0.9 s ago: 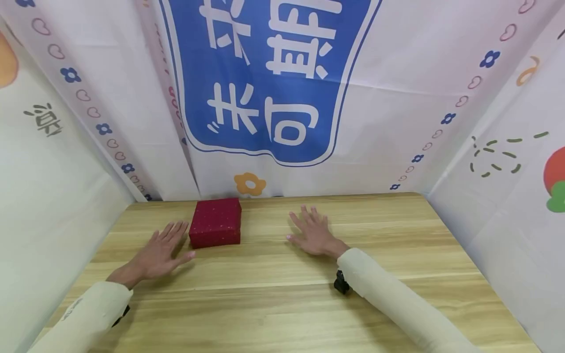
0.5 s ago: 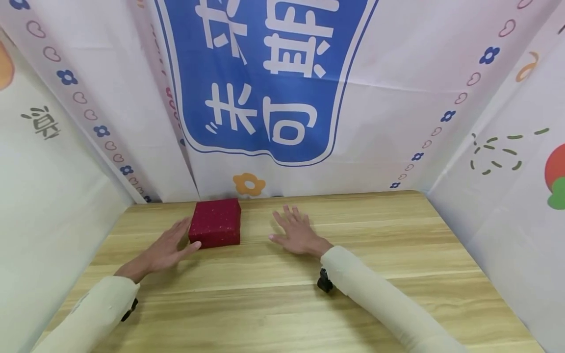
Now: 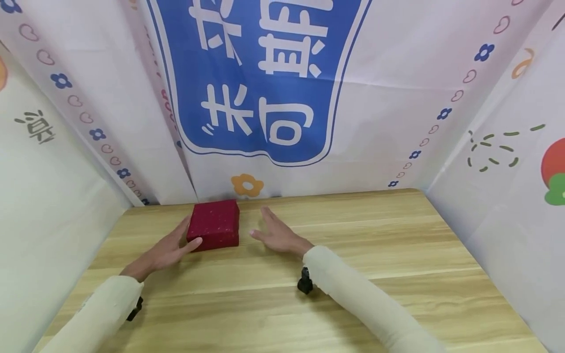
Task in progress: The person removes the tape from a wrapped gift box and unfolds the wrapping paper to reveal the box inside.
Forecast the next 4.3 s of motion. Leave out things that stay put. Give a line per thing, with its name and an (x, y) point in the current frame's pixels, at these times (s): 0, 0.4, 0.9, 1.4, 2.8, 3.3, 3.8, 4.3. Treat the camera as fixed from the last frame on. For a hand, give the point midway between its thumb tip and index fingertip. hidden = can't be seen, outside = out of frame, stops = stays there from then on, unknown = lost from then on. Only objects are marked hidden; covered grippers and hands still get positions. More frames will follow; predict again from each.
red wrapped gift box: (215, 226) (214, 226) (217, 226) (232, 231) (259, 248) (263, 254) (266, 249) (274, 241)
left hand: (191, 224) (188, 219) (191, 219) (205, 225) (229, 234) (234, 236) (238, 232) (245, 228)
right hand: (250, 218) (240, 215) (235, 214) (243, 219) (269, 235) (276, 240) (277, 231) (283, 220)

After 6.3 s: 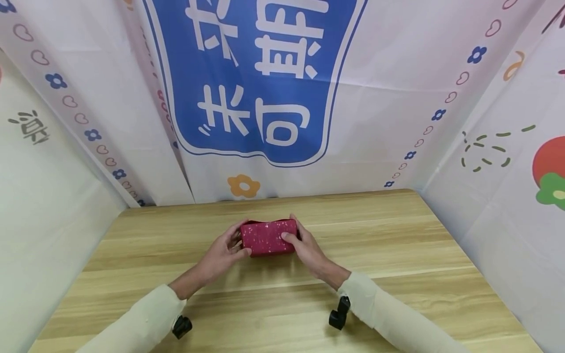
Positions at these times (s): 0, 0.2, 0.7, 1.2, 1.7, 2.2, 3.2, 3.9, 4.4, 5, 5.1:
red wrapped gift box: (268, 238) (269, 241) (270, 244) (271, 247) stops
left hand: (242, 234) (244, 236) (240, 229) (240, 235) (244, 243) (244, 243) (253, 244) (256, 246) unknown
right hand: (280, 223) (280, 225) (285, 220) (282, 230) (281, 235) (278, 238) (281, 241) stops

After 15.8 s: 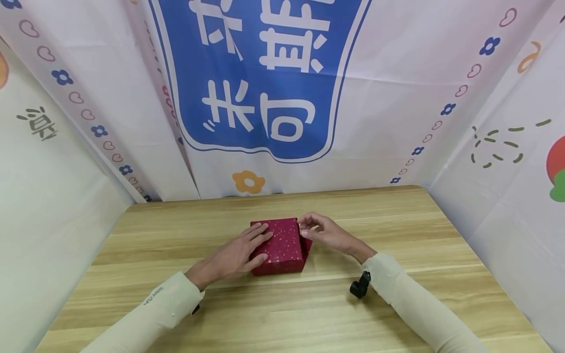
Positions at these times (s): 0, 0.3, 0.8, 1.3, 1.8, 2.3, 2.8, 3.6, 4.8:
red wrapped gift box: (278, 246) (278, 246) (278, 247) (280, 248) (283, 250) (284, 251) (283, 252) (284, 251) (288, 252)

